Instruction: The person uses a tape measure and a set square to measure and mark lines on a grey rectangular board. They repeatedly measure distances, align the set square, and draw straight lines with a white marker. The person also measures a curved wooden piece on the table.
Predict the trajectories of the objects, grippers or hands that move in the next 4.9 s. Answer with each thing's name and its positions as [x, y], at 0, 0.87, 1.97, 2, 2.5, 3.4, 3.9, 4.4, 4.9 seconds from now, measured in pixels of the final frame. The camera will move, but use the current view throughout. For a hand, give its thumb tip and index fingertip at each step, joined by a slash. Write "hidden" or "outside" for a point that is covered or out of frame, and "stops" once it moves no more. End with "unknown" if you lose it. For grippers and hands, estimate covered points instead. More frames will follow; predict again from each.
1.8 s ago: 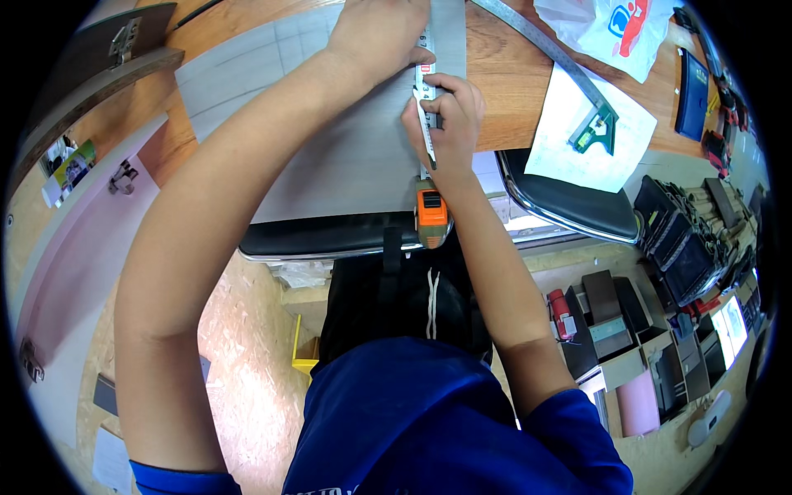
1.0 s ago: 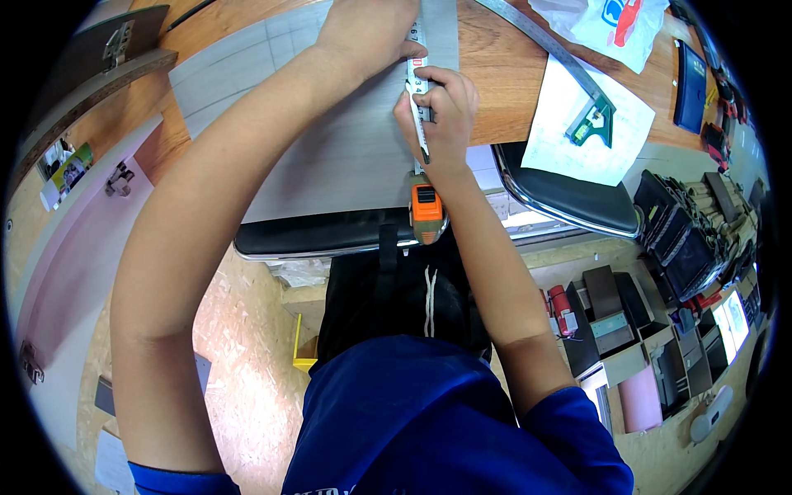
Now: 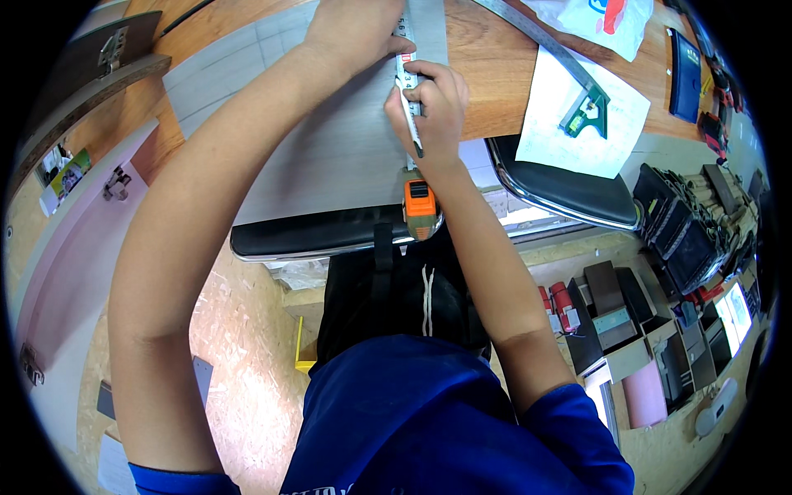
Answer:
orange tape measure: [420, 203] [420, 204] [414, 194] [415, 192] [426, 181] [346, 308] [203, 362] [142, 335] [131, 367]
white marker pen: [410, 118] [409, 120] [492, 184] [487, 183] [441, 194] [372, 286] [212, 341] [140, 333] [121, 352]
left hand: [405, 44]/outside [404, 43]/outside [399, 46]/outside [402, 46]/outside [379, 44]/outside [256, 337]/[249, 333] [162, 384]/[162, 386] [179, 384]/[177, 382] [189, 383]/[190, 382]
right hand: [396, 92]/[411, 98] [395, 93]/[409, 98] [478, 171]/[476, 153] [476, 174]/[472, 156] [416, 196]/[435, 159] [374, 292]/[330, 287] [216, 345]/[198, 341] [145, 331]/[135, 341] [125, 341]/[123, 358]

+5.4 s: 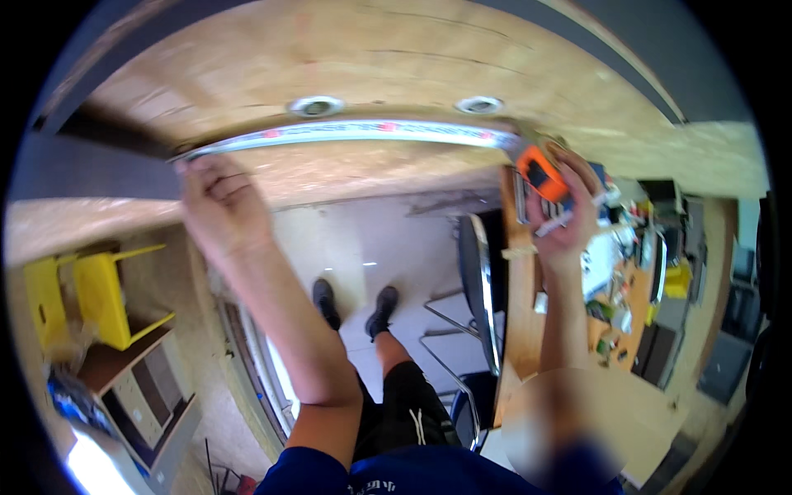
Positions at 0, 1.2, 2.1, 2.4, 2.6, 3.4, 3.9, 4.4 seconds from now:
orange tape measure: [540, 171] [549, 155] [564, 156] [572, 164] [572, 164] [586, 228] [523, 239] [521, 201]
white marker pen: [569, 215] [587, 205] [598, 206] [600, 208] [598, 207] [556, 252] [478, 254] [486, 220]
left hand: [183, 164]/[190, 166] [133, 163]/[135, 160] [126, 160]/[131, 150] [133, 163]/[138, 152] [135, 164]/[141, 153] [80, 105]/[96, 92] [570, 69]/[535, 135] [577, 53]/[559, 87]
right hand: [539, 187]/[562, 163] [557, 176]/[583, 161] [566, 173]/[591, 159] [568, 175]/[591, 164] [566, 175]/[589, 164] [539, 223]/[569, 219] [458, 236]/[482, 231] [463, 194]/[495, 193]

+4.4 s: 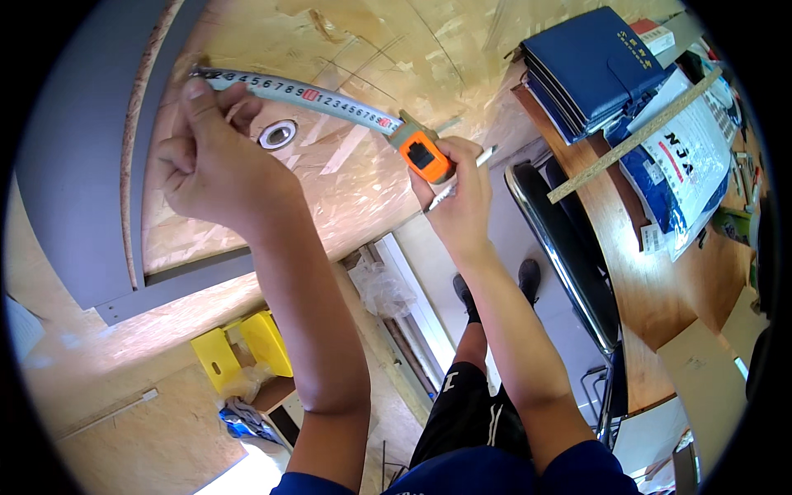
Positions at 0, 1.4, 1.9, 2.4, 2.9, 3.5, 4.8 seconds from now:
orange tape measure: [422, 152] [404, 142] [393, 135] hidden hidden hidden hidden
white marker pen: [459, 179] [426, 155] [398, 150] [379, 128] [358, 105] [356, 107] [371, 115]
left hand: [194, 89]/[201, 137] [159, 82]/[152, 127] [157, 78]/[152, 124] [157, 68]/[149, 110] [154, 76]/[136, 102] [246, 147]/[271, 73] [225, 154]/[259, 67]
right hand: [417, 169]/[440, 148] [391, 159]/[416, 127] [385, 139]/[389, 109] [379, 133]/[362, 96] [352, 134]/[351, 94] [362, 133]/[351, 94] [366, 133]/[358, 101]

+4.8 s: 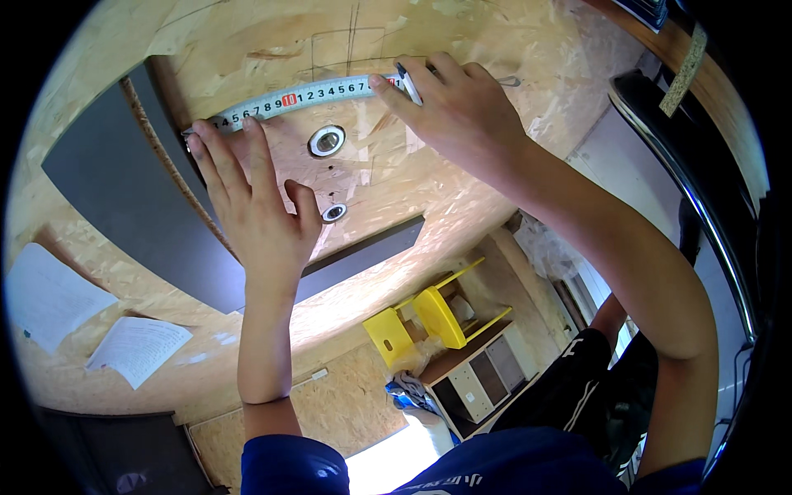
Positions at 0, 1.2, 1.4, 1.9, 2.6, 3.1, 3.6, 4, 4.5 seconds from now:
white marker pen: [410, 84] [595, 464] [598, 494] outside hidden hidden hidden hidden hidden
left hand: [281, 179]/[254, 113] [566, 446]/[586, 431] outside/[602, 488] unknown
right hand: [417, 102]/[387, 78] [579, 460]/[585, 456] [585, 485]/[591, 493] unknown

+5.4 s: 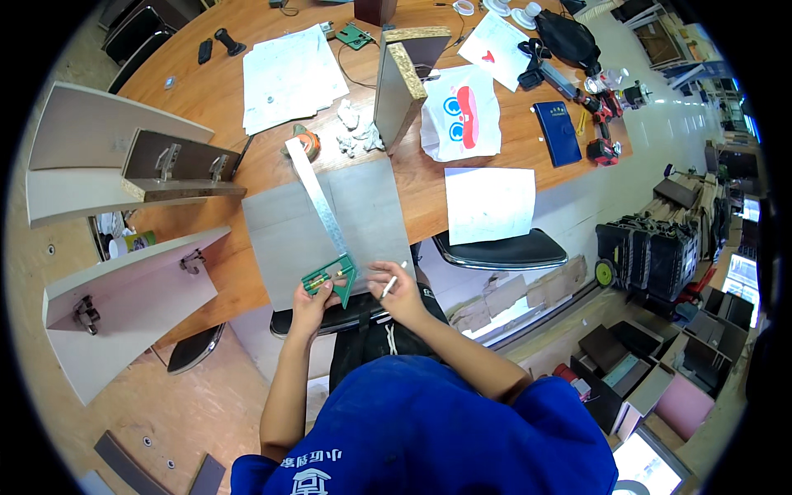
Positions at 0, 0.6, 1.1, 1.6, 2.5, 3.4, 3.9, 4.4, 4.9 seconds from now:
white marker pen: [392, 281] [402, 249] [381, 247] [434, 230] [423, 283] [396, 253] [381, 199] [367, 151] [387, 174]
green set square with steel ruler: [335, 240] [364, 239] [372, 237] [312, 273] [339, 249] [351, 176] [350, 185] [351, 222] [362, 198]
left hand: [328, 280]/[333, 276] [353, 276]/[354, 273] [357, 279]/[354, 272] [262, 310]/[272, 295] [284, 266]/[295, 244] [318, 163]/[320, 164] [319, 170]/[329, 174] [320, 208]/[332, 210] [334, 181]/[345, 185]
right hand: [369, 286]/[373, 266] [394, 251]/[389, 235] [376, 252]/[366, 237] [417, 221]/[413, 214] [403, 284]/[407, 286] [382, 259]/[385, 237] [376, 186]/[371, 170] [360, 148]/[350, 134] [373, 175]/[369, 158]

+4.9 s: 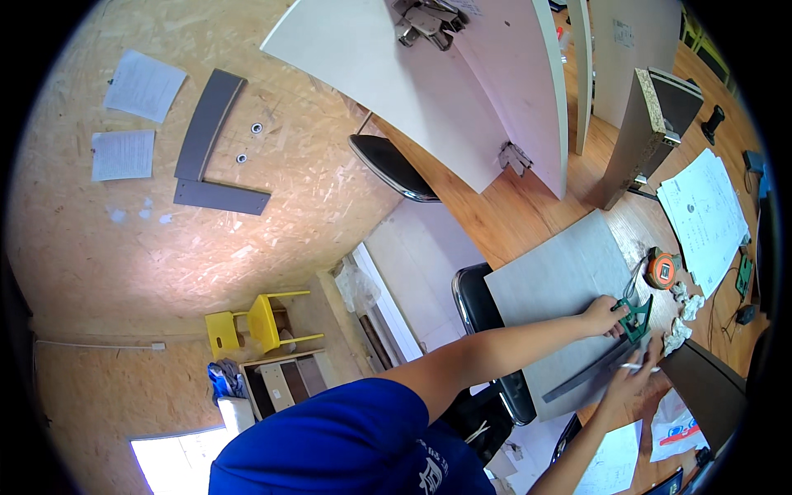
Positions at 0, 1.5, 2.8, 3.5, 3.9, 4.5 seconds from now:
white marker pen: [640, 366] [594, 368] [557, 396] [583, 394] [588, 386] [596, 391]
green set square with steel ruler: [619, 351] [632, 342] [627, 337] [624, 334] [623, 332] [624, 339]
left hand: [626, 307]/[623, 318] [640, 322]/[649, 308] [621, 335]/[653, 303] [616, 336]/[654, 305] [615, 334]/[653, 301] [609, 344]/[650, 317]
right hand: [638, 352]/[652, 342] [591, 362]/[602, 353] [551, 386]/[560, 383] [590, 380]/[598, 374] [594, 375]/[598, 373] [596, 376]/[596, 380]

